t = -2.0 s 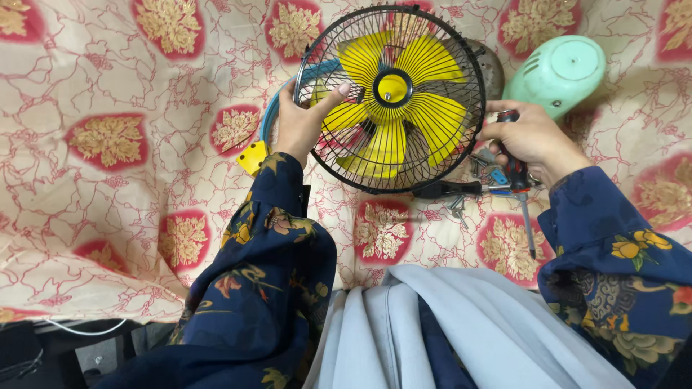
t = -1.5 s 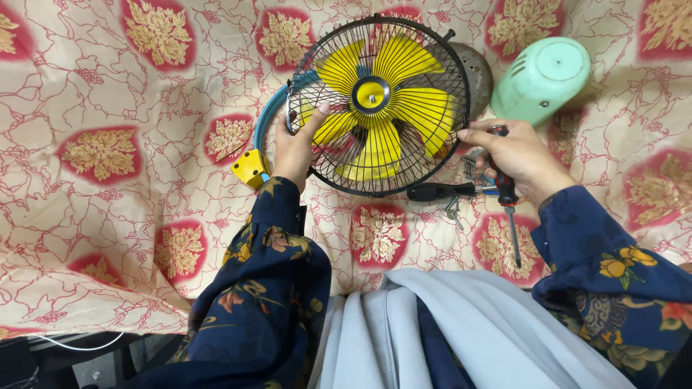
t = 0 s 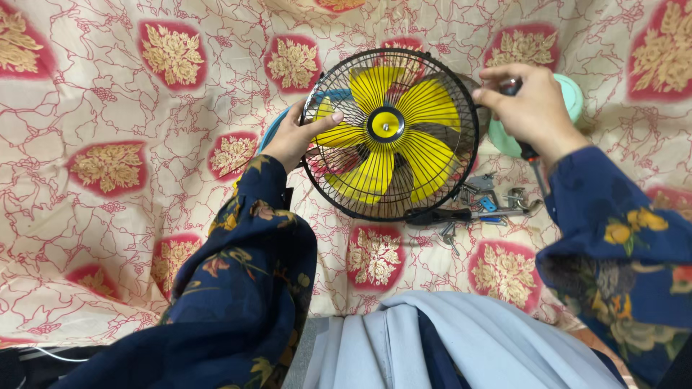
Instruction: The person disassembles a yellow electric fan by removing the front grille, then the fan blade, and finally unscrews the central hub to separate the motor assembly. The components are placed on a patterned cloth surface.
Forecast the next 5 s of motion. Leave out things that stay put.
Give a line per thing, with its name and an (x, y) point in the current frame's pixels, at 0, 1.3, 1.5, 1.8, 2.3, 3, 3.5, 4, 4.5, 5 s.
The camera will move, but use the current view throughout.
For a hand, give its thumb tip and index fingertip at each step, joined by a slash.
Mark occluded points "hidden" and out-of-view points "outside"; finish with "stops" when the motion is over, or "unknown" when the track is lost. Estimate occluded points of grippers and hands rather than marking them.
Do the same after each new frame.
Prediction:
black wire front grille: (387, 130) (370, 121) (369, 123) (369, 123) (364, 124) (382, 145) (390, 144) (386, 134) (381, 131) (387, 138)
yellow fan blade: (385, 132) (368, 120) (366, 121) (366, 122) (362, 128) (380, 146) (391, 146) (387, 130) (381, 129) (388, 137)
rear grille with motor: (387, 140) (373, 128) (371, 130) (371, 130) (367, 140) (382, 156) (391, 157) (386, 146) (381, 145) (386, 153)
black and red screwdriver: (530, 153) (507, 69) (516, 67) (517, 70) (517, 96) (559, 162) (529, 166) (543, 164) (545, 163) (558, 169)
left hand: (336, 117)/(324, 98) (319, 90)/(314, 60) (318, 89)/(322, 61) (320, 87)/(320, 60) (336, 76)/(330, 45) (437, 134)/(402, 74) (449, 163)/(440, 93) (470, 156)/(431, 89) (465, 161)/(434, 90) (463, 143)/(444, 119)
right hand: (480, 98)/(483, 80) (450, 56)/(446, 44) (454, 64)/(446, 48) (456, 68)/(447, 52) (471, 103)/(469, 94) (482, 149)/(476, 142) (480, 126)/(476, 118) (483, 136)/(481, 122) (484, 140)/(483, 129) (494, 155)/(486, 152)

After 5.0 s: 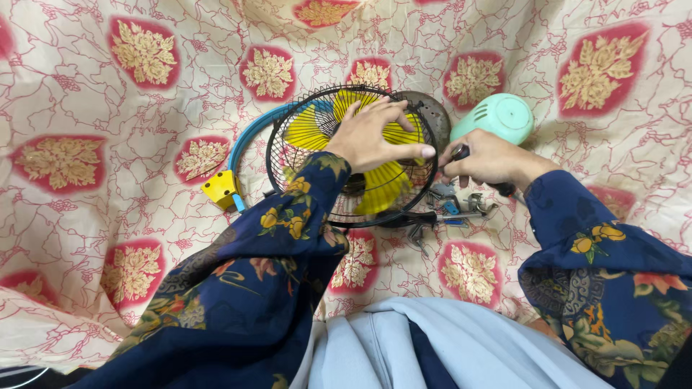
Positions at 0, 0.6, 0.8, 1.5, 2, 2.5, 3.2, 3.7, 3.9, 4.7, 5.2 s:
black wire front grille: (353, 150) (357, 147) (356, 147) (350, 146) (349, 149) (350, 142) (350, 142) (349, 135) (341, 133) (250, 84) (198, 86)
black and red screwdriver: (504, 187) (527, 184) (513, 183) (478, 217) (481, 206) (483, 203) (482, 197) (474, 184) (466, 176) (467, 181) (456, 198)
left hand: (425, 158)/(407, 135) (425, 131)/(405, 147) (416, 173)/(401, 127) (412, 166)/(372, 117) (404, 174)/(373, 120) (335, 136)/(288, 99) (323, 143)/(266, 133) (253, 115)/(263, 123) (238, 129)/(256, 134) (98, 60)/(137, 54) (212, 106)/(201, 86)
right hand: (450, 172)/(443, 169) (462, 151)/(459, 141) (455, 153)/(451, 140) (430, 176)/(432, 173) (444, 173)/(437, 165) (433, 158)/(431, 153) (423, 153)/(422, 151) (424, 131)/(421, 124) (422, 121)/(419, 112) (423, 131)/(420, 121) (400, 178)/(403, 159)

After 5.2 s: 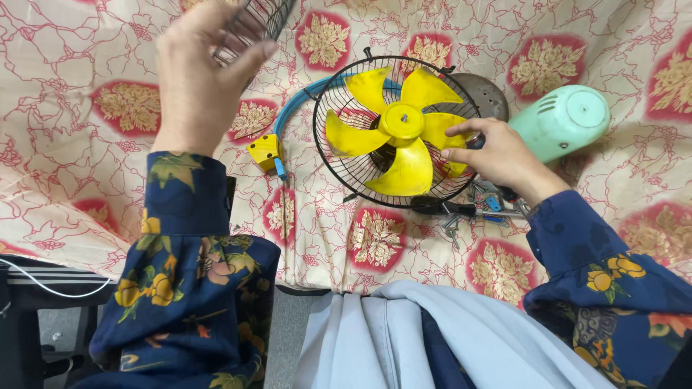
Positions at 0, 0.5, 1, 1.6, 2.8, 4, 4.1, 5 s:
black wire front grille: (251, 24) (240, 97) (257, 105) (258, 91) stops
yellow fan blade: (402, 122) (401, 122) (403, 121) (404, 112) (417, 112) (408, 109) (408, 108) (401, 118)
rear grille with motor: (396, 144) (396, 144) (396, 144) (398, 136) (410, 136) (404, 136) stops
black and red screwdriver: (505, 189) (501, 183) (500, 191) (479, 189) (492, 205) (483, 127) (485, 128) (481, 123)
left hand: (263, 48)/(254, 25) (278, 134)/(270, 120) (296, 137)/(290, 106) (407, 138)/(372, 131) (403, 145)/(384, 121) (339, 99)/(325, 78) (330, 105)/(316, 78) (313, 115)/(312, 99)
right hand: (447, 157)/(455, 137) (444, 160)/(452, 139) (443, 162)/(449, 141) (428, 165)/(437, 159) (436, 173)/(442, 170) (397, 139)/(422, 104) (399, 140)/(423, 108) (413, 149)/(394, 98)

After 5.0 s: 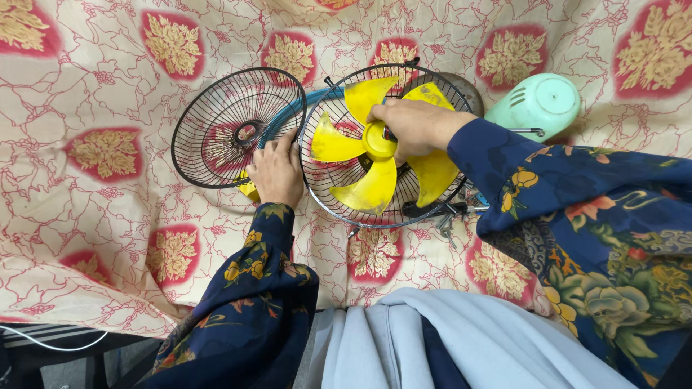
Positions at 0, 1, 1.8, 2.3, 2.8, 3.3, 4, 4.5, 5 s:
black and red screwdriver: (460, 133) (456, 133) (462, 138) (461, 131) (465, 130) (423, 135) (450, 122) (455, 135) (454, 139)
left hand: (295, 145)/(293, 130) (306, 158)/(291, 134) (306, 161)/(293, 138) (309, 160)/(296, 136) (309, 158)/(295, 132) (306, 158)/(295, 132) (308, 157)/(297, 131) (308, 158)/(293, 126) (317, 181)/(314, 132)
right hand: (398, 166)/(372, 119) (370, 155)/(384, 117) (368, 164)/(400, 133) (387, 161)/(369, 128) (377, 151)/(388, 118) (384, 160)/(356, 156) (390, 168)/(364, 140) (361, 151)/(389, 115) (383, 176)/(370, 127)

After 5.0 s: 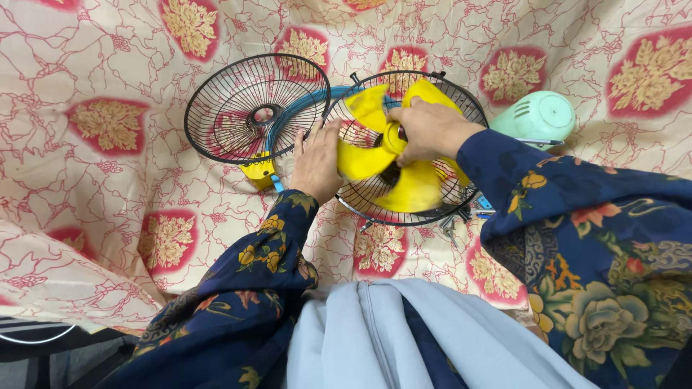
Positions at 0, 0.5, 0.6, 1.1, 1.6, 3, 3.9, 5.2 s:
black and red screwdriver: (476, 137) (463, 130) (462, 123) (464, 118) (456, 130) (478, 133) (465, 137) (475, 140)
left hand: (332, 168)/(335, 119) (325, 158)/(340, 124) (322, 158)/(341, 133) (320, 151)/(323, 126) (321, 138)/(311, 112) (317, 140)/(309, 126) (318, 141)/(309, 127) (325, 147)/(308, 128)
right hand: (402, 167)/(393, 119) (410, 148)/(380, 124) (397, 139)/(402, 104) (394, 134)/(407, 101) (404, 160)/(382, 143) (384, 150)/(405, 102) (404, 159)/(397, 133) (378, 155)/(421, 114)

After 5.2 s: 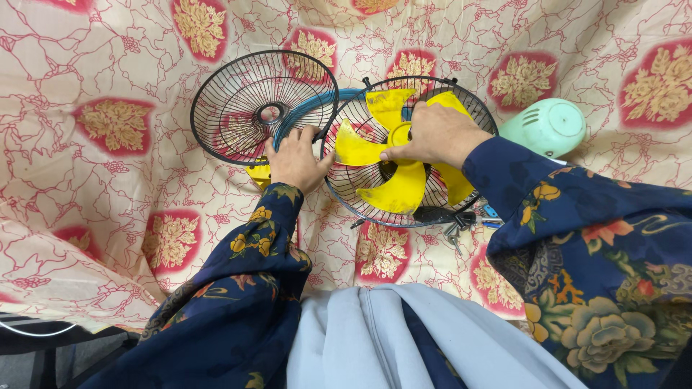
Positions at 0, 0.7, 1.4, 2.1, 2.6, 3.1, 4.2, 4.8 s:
yellow fan blade: (407, 142) (401, 142) (407, 106) (382, 115) (290, 73) (252, 104) (259, 117) (259, 117)
black and red screwdriver: (481, 148) (470, 152) (481, 124) (455, 162) (467, 193) (453, 208) (458, 206) (513, 208)
left hand: (330, 151)/(314, 132) (324, 150)/(315, 128) (323, 142)/(305, 116) (350, 139)/(349, 118) (284, 117)/(266, 98) (256, 134)/(234, 124) (340, 130)/(308, 97) (362, 180)/(362, 145)
right hand: (383, 161)/(427, 122) (405, 172)/(405, 120) (409, 139)/(408, 82) (392, 148)/(388, 89) (412, 170)/(417, 145) (405, 193)/(412, 161) (410, 188)/(412, 162) (477, 181)/(492, 168)

